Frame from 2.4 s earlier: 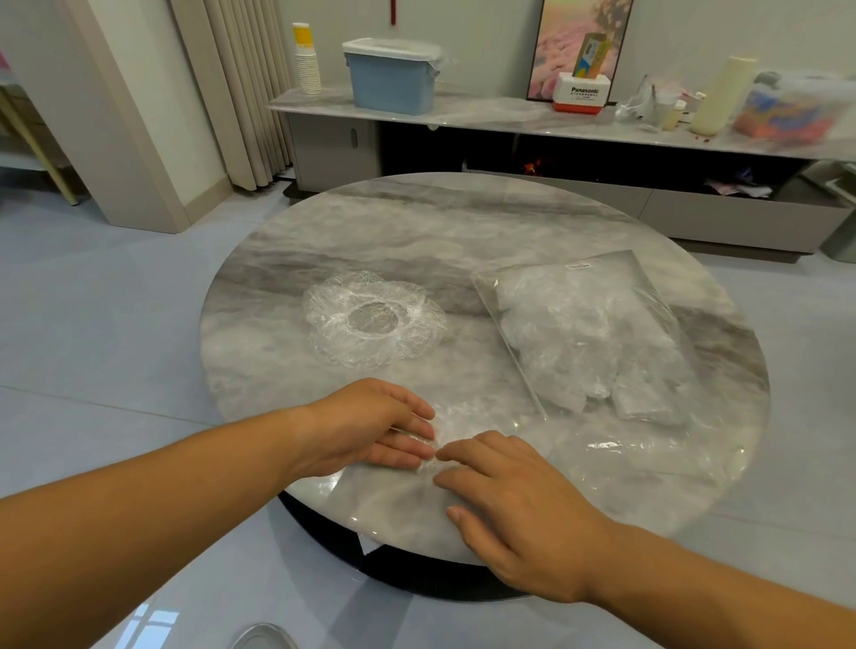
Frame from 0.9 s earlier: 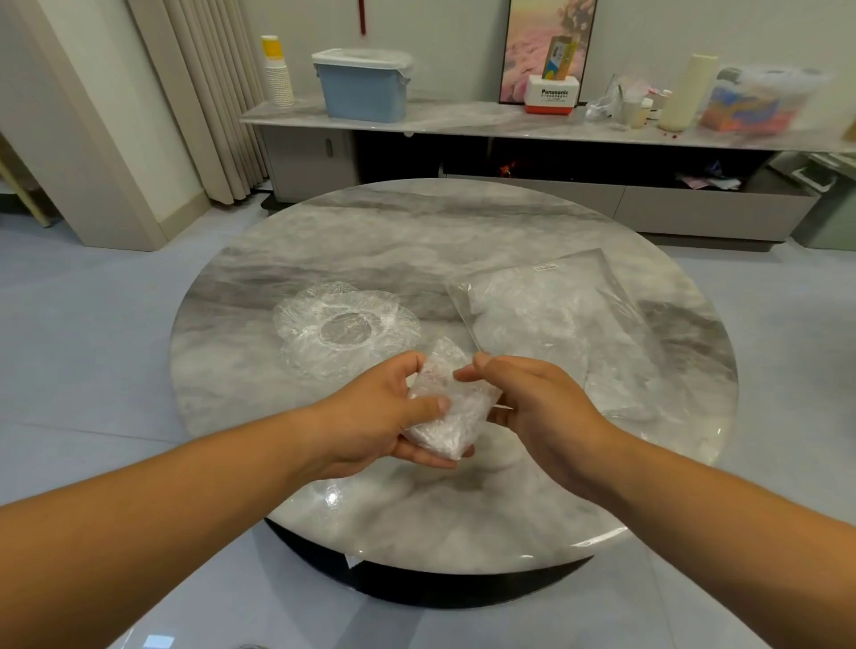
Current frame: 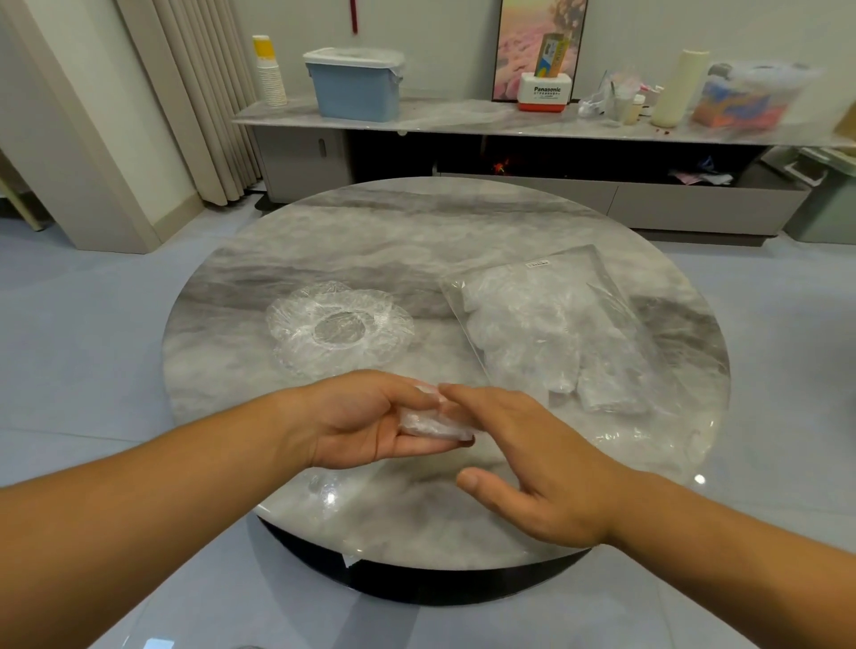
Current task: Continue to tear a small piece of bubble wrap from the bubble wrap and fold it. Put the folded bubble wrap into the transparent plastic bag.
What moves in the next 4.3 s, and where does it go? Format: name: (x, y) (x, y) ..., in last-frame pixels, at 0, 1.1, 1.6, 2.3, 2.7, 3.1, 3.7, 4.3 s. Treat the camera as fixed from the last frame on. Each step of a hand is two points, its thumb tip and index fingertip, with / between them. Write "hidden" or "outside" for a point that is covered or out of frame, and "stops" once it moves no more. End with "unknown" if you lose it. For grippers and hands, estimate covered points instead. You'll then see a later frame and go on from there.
clear crinkled plastic wrap piece: (340, 329) (340, 329) (340, 329) (340, 329) (340, 329) (340, 329) (340, 330) (371, 352)
left hand: (442, 403)/(468, 413) (650, 407)/(629, 335) (635, 425)/(627, 344) (615, 439)/(609, 383) (546, 363)/(544, 332) (388, 380)/(366, 387) (364, 390)/(363, 393) (371, 434)/(382, 392)
right hand: (457, 471)/(437, 384) (738, 370)/(641, 366) (701, 303)/(641, 306) (702, 332)/(641, 326) (710, 339)/(654, 358) (431, 460)/(419, 429) (429, 442)/(432, 417) (430, 440)/(422, 398)

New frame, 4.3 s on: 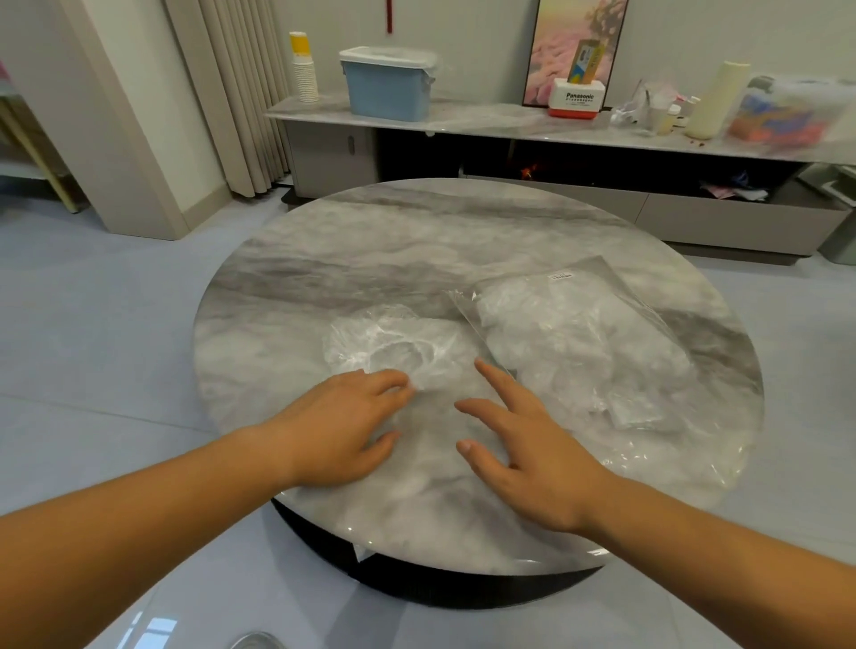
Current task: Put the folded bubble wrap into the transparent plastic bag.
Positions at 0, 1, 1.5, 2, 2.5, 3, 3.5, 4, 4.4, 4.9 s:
clear crinkled plastic wrap piece: (399, 349) (419, 390) (418, 389) (422, 402) (424, 416) (427, 422) (421, 431) (411, 444) stops
left hand: (398, 431)/(409, 390) (410, 455)/(407, 417) (413, 444)/(411, 447) (412, 410)/(389, 405) (408, 412)/(374, 355) (404, 413)/(378, 380) (406, 412)/(380, 366) (404, 429)/(380, 408) (402, 414)/(382, 412) (411, 400)/(392, 407)
right hand: (459, 441)/(450, 399) (467, 463)/(464, 476) (465, 480)/(438, 448) (442, 454)/(447, 480) (439, 369)/(448, 403) (441, 363)/(422, 390) (425, 410)/(409, 408) (422, 498)/(413, 460) (427, 488)/(431, 460) (415, 499)/(414, 478)

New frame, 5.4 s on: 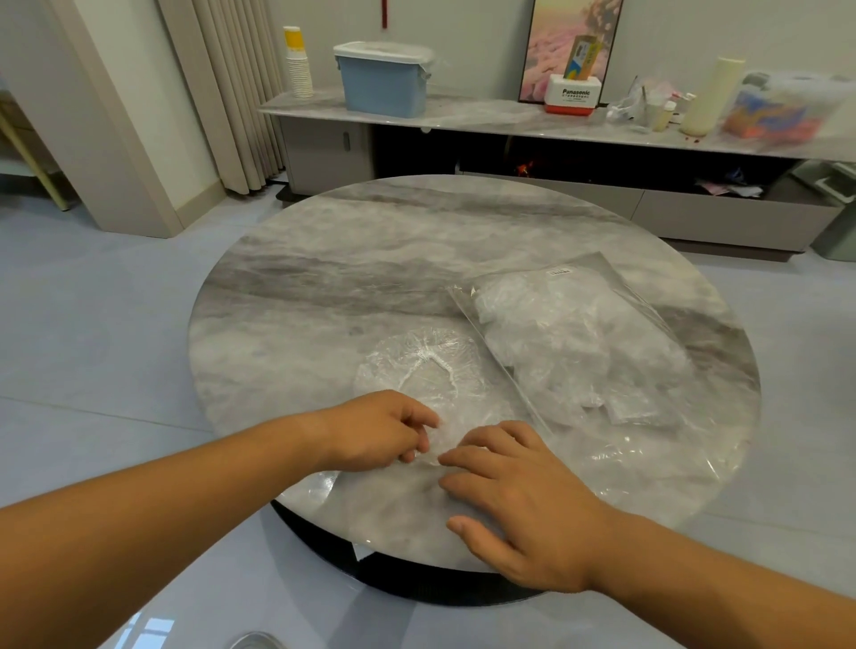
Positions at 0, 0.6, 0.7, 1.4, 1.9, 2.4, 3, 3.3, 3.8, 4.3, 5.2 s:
clear crinkled plastic wrap piece: (435, 447) (439, 438) (442, 440) (449, 447) (452, 420) (441, 426) (453, 388) (503, 379) (673, 438) hidden hidden
transparent plastic bag: (583, 351) (583, 351) (583, 351) (583, 351) (583, 351) (583, 351) (583, 351) (583, 351) (588, 357) (572, 338) (559, 343)
left hand: (410, 441)/(441, 425) (464, 414)/(442, 403) (471, 417)/(443, 395) (474, 425)/(447, 412) (463, 403)/(448, 384) (441, 410)/(459, 418) (451, 387)/(455, 364) (499, 377)/(502, 342) (653, 436)/(657, 403) (660, 461)/(639, 355) (615, 476)/(628, 393)
right hand: (449, 517)/(445, 493) (461, 510)/(454, 467) (464, 511)/(457, 467) (477, 485)/(457, 447) (491, 358)/(468, 384) (466, 444)/(445, 422) (481, 418)/(465, 387) (552, 357)/(514, 383) (781, 388)/(690, 434) (741, 327)/(637, 337) (658, 318)/(613, 317)

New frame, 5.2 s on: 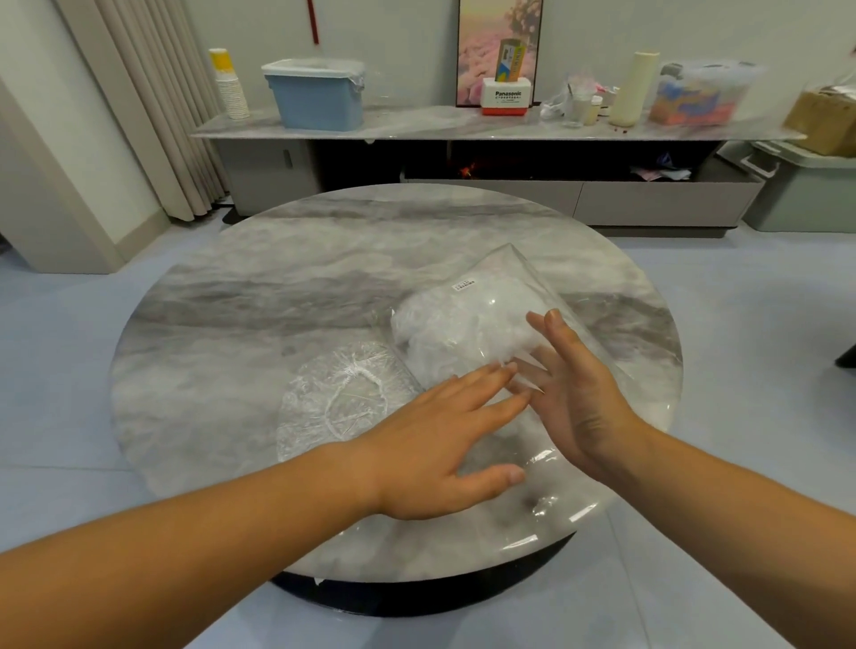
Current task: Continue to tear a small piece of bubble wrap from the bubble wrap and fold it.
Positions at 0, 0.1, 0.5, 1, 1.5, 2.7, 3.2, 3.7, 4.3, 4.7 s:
clear crinkled plastic wrap piece: (345, 400) (345, 400) (345, 400) (345, 400) (319, 421) (324, 414) (327, 419) (323, 424) (299, 437) (316, 444)
left hand: (520, 468)/(533, 384) (524, 470)/(541, 388) (490, 447)/(503, 395) (352, 502)/(350, 449) (323, 483)/(325, 476) (315, 420)/(293, 428) (310, 418)/(281, 419) (309, 415)/(274, 404) (288, 423)/(286, 402) (322, 428)/(285, 411)
right hand: (542, 310)/(522, 312) (557, 317)/(535, 316) (610, 345)/(588, 379) (360, 493)/(365, 434) (340, 511)/(344, 511) (333, 457)/(346, 452) (333, 359)/(337, 401) (335, 361)/(329, 396) (325, 469)/(332, 460) (332, 505)/(337, 475)

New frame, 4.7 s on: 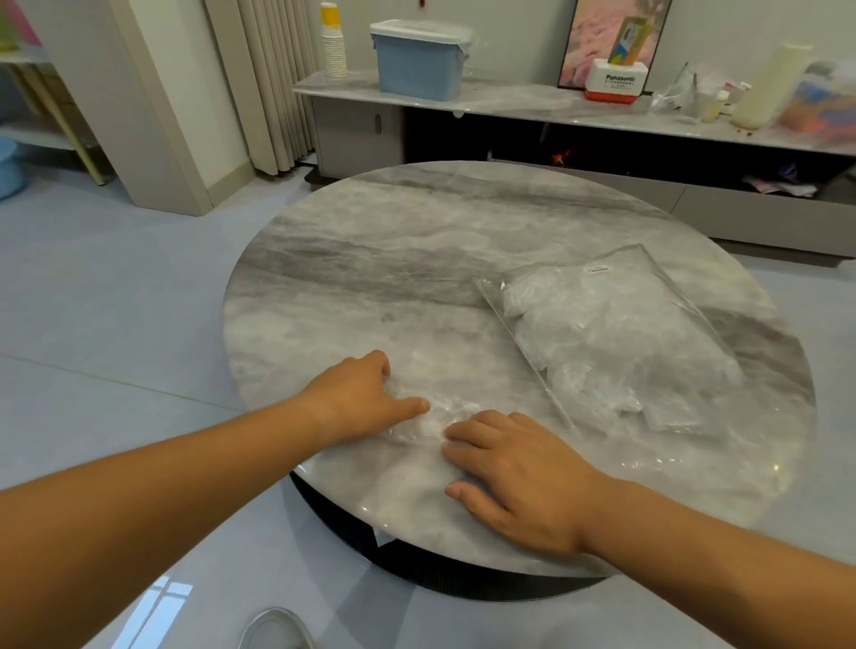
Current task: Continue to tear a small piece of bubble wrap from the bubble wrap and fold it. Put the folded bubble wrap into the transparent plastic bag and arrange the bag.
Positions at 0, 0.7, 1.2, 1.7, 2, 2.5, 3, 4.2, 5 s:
clear crinkled plastic wrap piece: (435, 418) (430, 412) (468, 415) (467, 414) (472, 420) (506, 371) (498, 403) (742, 428) hidden
left hand: (430, 402)/(388, 378) (426, 392)/(404, 385) (450, 398)/(461, 394) (462, 386)/(437, 374) (469, 416)/(447, 408) (498, 375)/(514, 360) (492, 394)/(516, 398) (658, 399)/(631, 370) (690, 406)/(688, 350)
right hand: (449, 482)/(442, 451) (433, 476)/(430, 457) (469, 481)/(462, 465) (468, 490)/(463, 458) (478, 493)/(464, 449) (538, 334)/(511, 352) (528, 374)/(497, 383) (824, 404)/(719, 433) (741, 442)/(675, 409)

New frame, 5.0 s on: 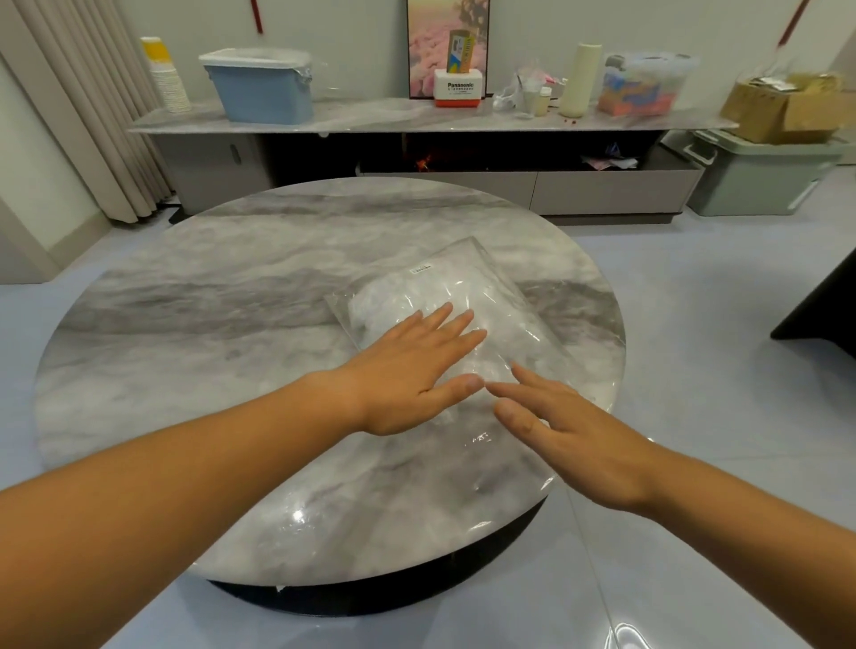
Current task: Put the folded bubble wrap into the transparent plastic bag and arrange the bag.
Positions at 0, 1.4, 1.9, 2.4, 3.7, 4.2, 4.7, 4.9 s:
transparent plastic bag: (455, 335) (454, 359) (456, 349) (453, 344) (450, 346) (425, 350) stops
left hand: (479, 378)/(486, 326) (468, 514)/(458, 456) (458, 476)/(445, 436) (417, 427)/(400, 435) (357, 398)/(348, 408) (329, 405)/(317, 417) stops
right hand: (498, 402)/(469, 383) (502, 507)/(510, 467) (498, 430)/(508, 433) (495, 435)/(520, 429) (526, 405)/(537, 407) (513, 400)/(517, 402) (499, 397)/(515, 404) (496, 400)/(511, 404)

